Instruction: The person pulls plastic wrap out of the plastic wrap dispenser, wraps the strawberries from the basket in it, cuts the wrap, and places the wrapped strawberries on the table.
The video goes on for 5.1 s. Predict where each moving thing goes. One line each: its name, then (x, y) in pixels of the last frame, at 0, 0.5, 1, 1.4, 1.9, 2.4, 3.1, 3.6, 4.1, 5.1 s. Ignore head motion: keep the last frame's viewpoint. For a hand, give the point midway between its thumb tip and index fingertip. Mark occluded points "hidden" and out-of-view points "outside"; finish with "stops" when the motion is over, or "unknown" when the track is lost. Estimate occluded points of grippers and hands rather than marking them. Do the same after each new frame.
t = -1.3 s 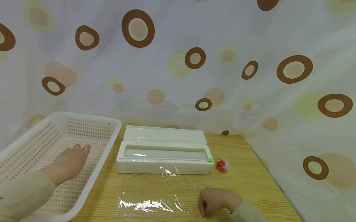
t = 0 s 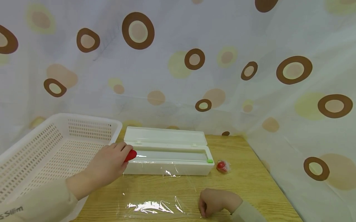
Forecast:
red strawberry with yellowish end: (130, 155) (159, 175) (178, 182) (174, 190) (168, 192) (168, 194) (169, 194) (167, 196) (165, 195) (160, 193)
clear plastic wrap sheet: (159, 197) (165, 197) (180, 197) (178, 198) (173, 198) (173, 197) (173, 195) (174, 191) (173, 188) (170, 182)
left hand: (135, 155) (162, 171) (178, 179) (175, 186) (171, 188) (175, 193) (171, 189) (170, 188) (169, 187) (168, 181)
right hand: (210, 211) (210, 211) (210, 211) (210, 211) (210, 211) (209, 211) (210, 211) (210, 201) unknown

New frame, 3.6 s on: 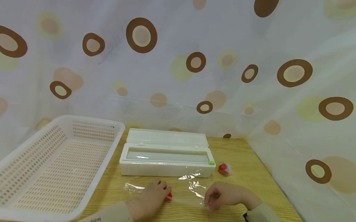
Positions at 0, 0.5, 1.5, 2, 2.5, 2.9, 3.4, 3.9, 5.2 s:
red strawberry with yellowish end: (168, 197) (167, 196) (161, 194) (162, 193) (164, 191) (165, 188) (166, 186) (168, 182) (169, 177)
clear plastic wrap sheet: (175, 192) (174, 189) (171, 183) (166, 183) (165, 183) (165, 180) (166, 178) (167, 175) (167, 173)
left hand: (171, 189) (170, 189) (170, 182) (170, 181) (163, 186) (164, 180) (164, 177) stops

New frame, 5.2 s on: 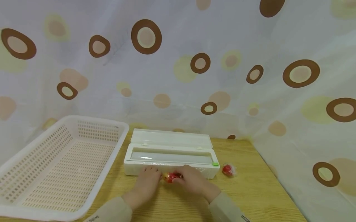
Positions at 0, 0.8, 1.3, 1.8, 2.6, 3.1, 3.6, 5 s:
clear plastic wrap sheet: (171, 174) (172, 171) (172, 171) (177, 171) (172, 171) (172, 173) (179, 175) (180, 174)
left hand: (166, 176) (167, 168) (165, 169) stops
right hand: (176, 176) (178, 169) (185, 170) (194, 170) (182, 166) (183, 172) unknown

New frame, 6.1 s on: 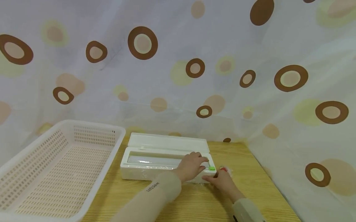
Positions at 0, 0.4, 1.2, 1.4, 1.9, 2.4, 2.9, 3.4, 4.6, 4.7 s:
clear plastic wrap sheet: (156, 173) (157, 174) (164, 178) (164, 178) (164, 178) (161, 178) (152, 179) (150, 181) (177, 183) (177, 183)
green slide cutter of the dispenser: (212, 168) (212, 168) (211, 168) (211, 168) (209, 168) (203, 167) (199, 167) (196, 167) (180, 166) (179, 166)
left hand: (209, 163) (215, 167) (213, 166) (212, 166) (211, 166) (205, 165) (201, 165) (198, 165) (184, 164) (183, 164)

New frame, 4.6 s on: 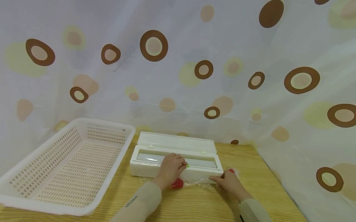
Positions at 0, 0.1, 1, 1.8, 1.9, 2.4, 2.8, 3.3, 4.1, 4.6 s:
green slide cutter of the dispenser: (187, 166) (186, 165) (174, 164) (162, 163) (161, 163) (155, 162) (151, 161) (145, 161) (136, 160) (136, 160)
left hand: (191, 164) (190, 164) (178, 162) (168, 162) (168, 162) (163, 160) (158, 155) (149, 152) (161, 164) (161, 171)

